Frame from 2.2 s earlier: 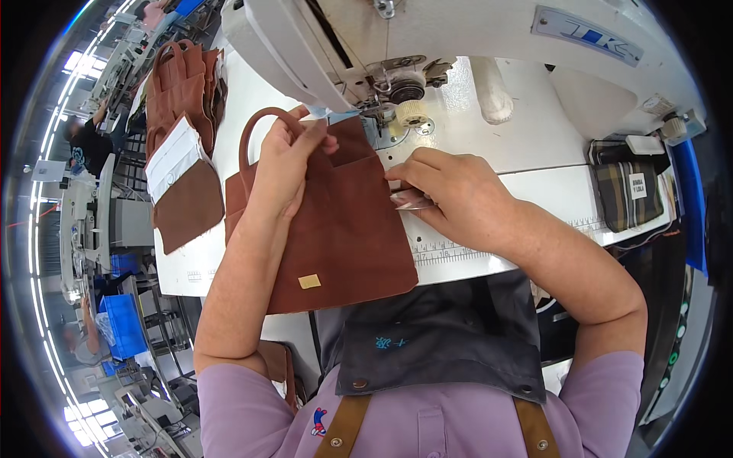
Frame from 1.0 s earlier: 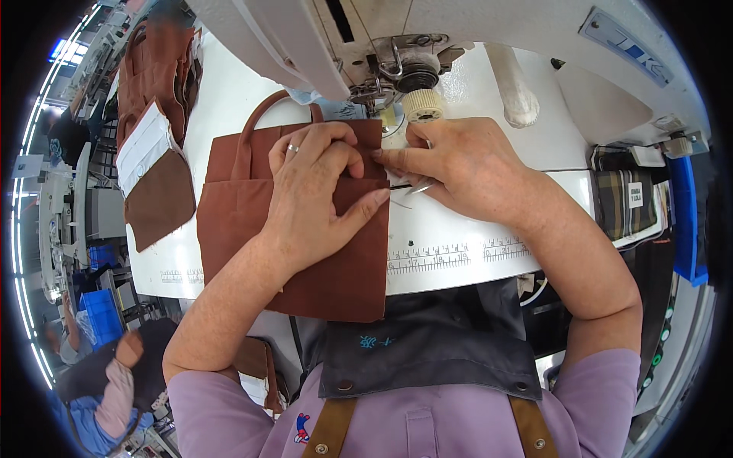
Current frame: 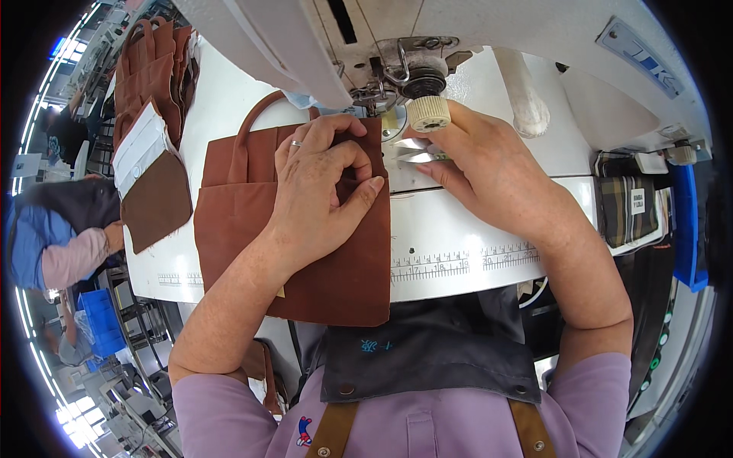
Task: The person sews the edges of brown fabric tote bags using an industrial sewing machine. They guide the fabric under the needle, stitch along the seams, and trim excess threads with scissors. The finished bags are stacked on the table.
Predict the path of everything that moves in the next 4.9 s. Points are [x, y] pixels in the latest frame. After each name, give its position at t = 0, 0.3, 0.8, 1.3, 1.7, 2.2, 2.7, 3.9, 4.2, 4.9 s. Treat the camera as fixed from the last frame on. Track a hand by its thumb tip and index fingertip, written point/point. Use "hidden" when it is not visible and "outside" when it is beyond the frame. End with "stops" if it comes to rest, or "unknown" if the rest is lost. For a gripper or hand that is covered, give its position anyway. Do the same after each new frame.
brown fabric tote bag with gold label: [293, 220] [283, 227] [291, 203] [291, 204] [289, 204] [291, 183] stops
metal thread snips: [431, 151] [427, 156] [424, 155] [423, 137] [421, 140] [411, 131] [419, 127] [423, 148] [424, 143] [428, 131]
left hand: [371, 185]/[356, 184] [343, 185]/[329, 183] [365, 145]/[348, 140] [360, 147]/[357, 131] [357, 172]/[363, 144] [359, 141]/[361, 118] stops
right hand: [420, 166]/[419, 130] [419, 167]/[416, 133] [414, 154]/[401, 138] [413, 154]/[399, 139] [414, 155]/[398, 136] [410, 144]/[421, 129] [411, 145]/[402, 121] [414, 148]/[404, 123] [424, 93]/[427, 85] [440, 53]/[421, 75]

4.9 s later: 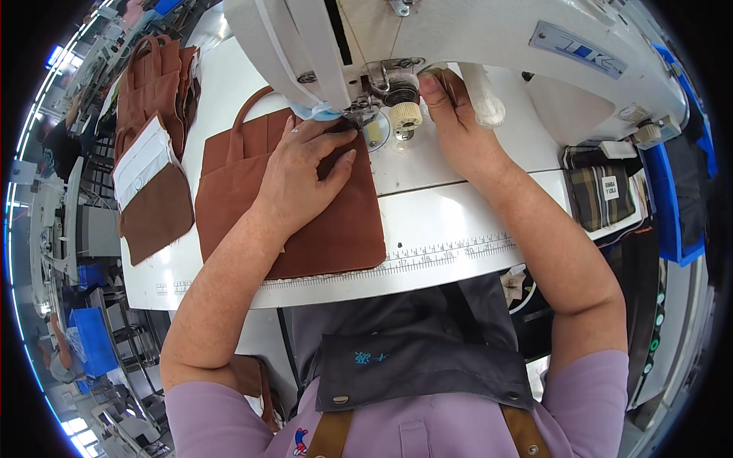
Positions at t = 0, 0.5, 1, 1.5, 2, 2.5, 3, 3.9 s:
metal thread snips: [409, 143] [411, 135] [396, 141] [383, 139] [392, 145] [385, 151] [378, 163] [382, 156]
left hand: [347, 154]/[348, 134] [346, 149]/[345, 131] [328, 148]/[329, 129] [370, 269]/[363, 167] [352, 229]/[358, 201] [364, 231]/[351, 190] [365, 237]/[353, 155] [295, 170]/[330, 158]
right hand: [416, 73]/[401, 94] [389, 116]/[395, 122] [389, 152]/[398, 127] [386, 149]/[395, 130] [394, 150]/[400, 137] [391, 157]/[388, 142] [381, 169]/[386, 156] [385, 163]/[394, 148]

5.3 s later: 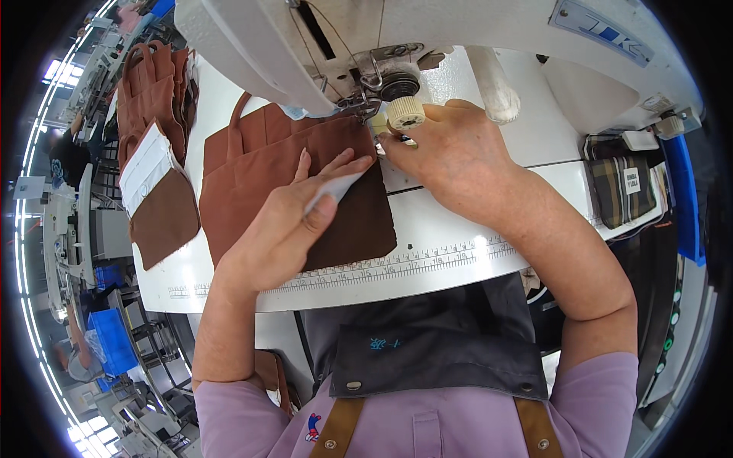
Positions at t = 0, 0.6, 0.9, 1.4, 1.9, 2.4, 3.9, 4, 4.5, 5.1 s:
brown fabric tote bag with gold label: [292, 183] [291, 184] [284, 174] [285, 176] [284, 156] [282, 157] [275, 163] [275, 164] [275, 164] [280, 160]
metal thread snips: [407, 141] [407, 140] [425, 184] [425, 175] [416, 153] [434, 202] [423, 224] [427, 222] [426, 225] [419, 229]
left hand: [347, 202]/[357, 167] [363, 250]/[375, 174] [347, 248]/[372, 176] [353, 248]/[376, 177] [354, 208]/[371, 146] [337, 185]/[358, 143] [360, 205]/[363, 194] [367, 206]/[371, 192] [361, 211]/[369, 198] [339, 219]/[372, 196]
right hand: [413, 158]/[391, 139] [413, 152]/[404, 129] [414, 179]/[391, 163] [418, 177]/[389, 158] [409, 156]/[382, 131] [405, 196]/[389, 175] [400, 196]/[388, 188] [402, 196]/[390, 187] [399, 199]/[393, 193] [401, 207]/[399, 204]

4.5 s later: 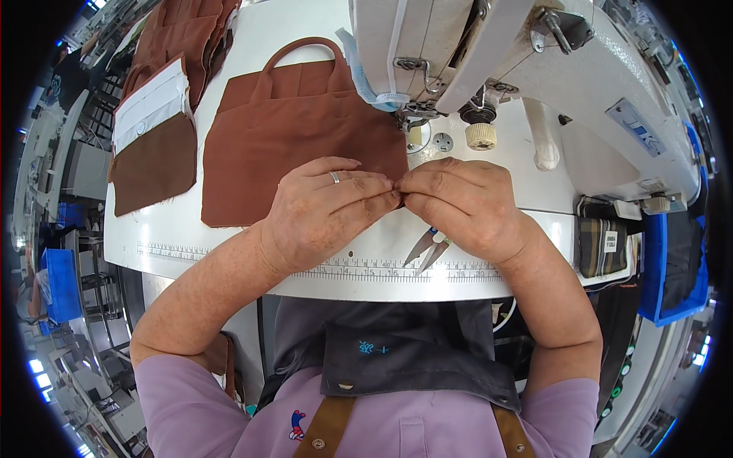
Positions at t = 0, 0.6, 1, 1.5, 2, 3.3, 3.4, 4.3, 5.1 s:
brown fabric tote bag with gold label: [305, 140] [307, 137] [307, 137] [308, 102] [307, 87] [283, 172] [283, 177] [298, 206] [306, 198]
metal thread snips: [438, 238] [425, 241] [436, 240] [439, 187] [445, 177] [443, 175] [444, 176] [449, 166] [412, 235]
left hand: [375, 211]/[389, 200] [348, 213]/[387, 199] [344, 217]/[391, 210] [350, 164]/[391, 163] [348, 130]/[389, 126] [364, 178]/[389, 144] [367, 178]/[390, 143] [386, 175]/[393, 130] [382, 160]/[381, 123]
right hand: [416, 208]/[416, 201] [412, 216]/[413, 213] [407, 223]/[413, 214] [426, 186]/[410, 163] [420, 168]/[414, 139] [419, 164]/[408, 137] [420, 164]/[409, 137] [430, 161]/[423, 142] [416, 230]/[421, 221]

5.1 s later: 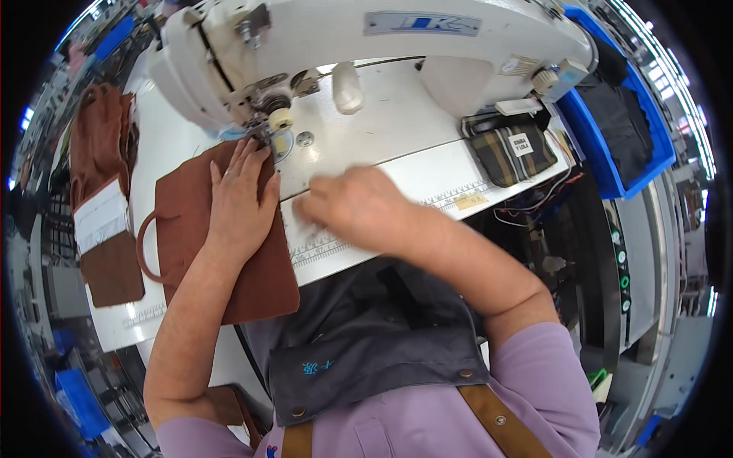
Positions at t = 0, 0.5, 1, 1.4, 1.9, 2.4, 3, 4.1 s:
metal thread snips: [313, 227] [321, 254] [329, 281] [337, 302] [337, 305] [337, 312] [337, 305] [334, 322]
left hand: [271, 179]/[260, 150] [287, 322]/[270, 262] [254, 305]/[267, 292] [231, 288]/[241, 281] [299, 315]/[293, 293] [289, 308]/[293, 286] [279, 293]/[278, 282] [278, 245]/[280, 212]
right hand: [315, 221]/[315, 212] [314, 322]/[302, 300] [289, 312]/[311, 334] [299, 311]/[321, 331] [304, 315]/[312, 327] [306, 324]/[308, 325] [308, 292]/[288, 274] [312, 300]/[303, 292]

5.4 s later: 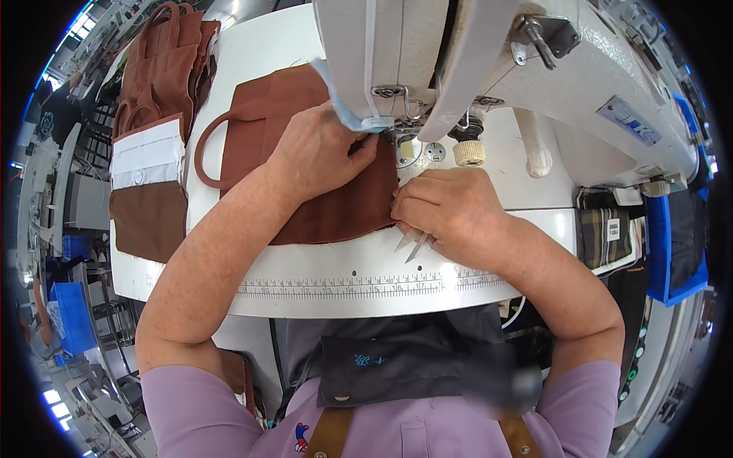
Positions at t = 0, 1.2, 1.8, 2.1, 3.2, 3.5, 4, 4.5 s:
brown fabric tote bag with gold label: [309, 155] [304, 114] [303, 97] [287, 120] [277, 137] [277, 154] [301, 233] [301, 219]
metal thread snips: [423, 236] [434, 188] [429, 184] [426, 187] [429, 179] [426, 180] [425, 179] [424, 190]
left hand: [368, 138]/[373, 121] [369, 184]/[382, 173] [359, 158]/[380, 142] [355, 170]/[382, 147] [360, 172]/[378, 138] [370, 183]/[376, 138] [375, 220]/[384, 175] [369, 217]/[388, 177]
right hand: [407, 224]/[412, 217] [414, 186]/[402, 166] [411, 177]/[399, 150] [411, 181]/[398, 155] [411, 171]/[407, 155] [411, 172]/[414, 160] [413, 175]/[398, 151] [414, 187]/[402, 168]

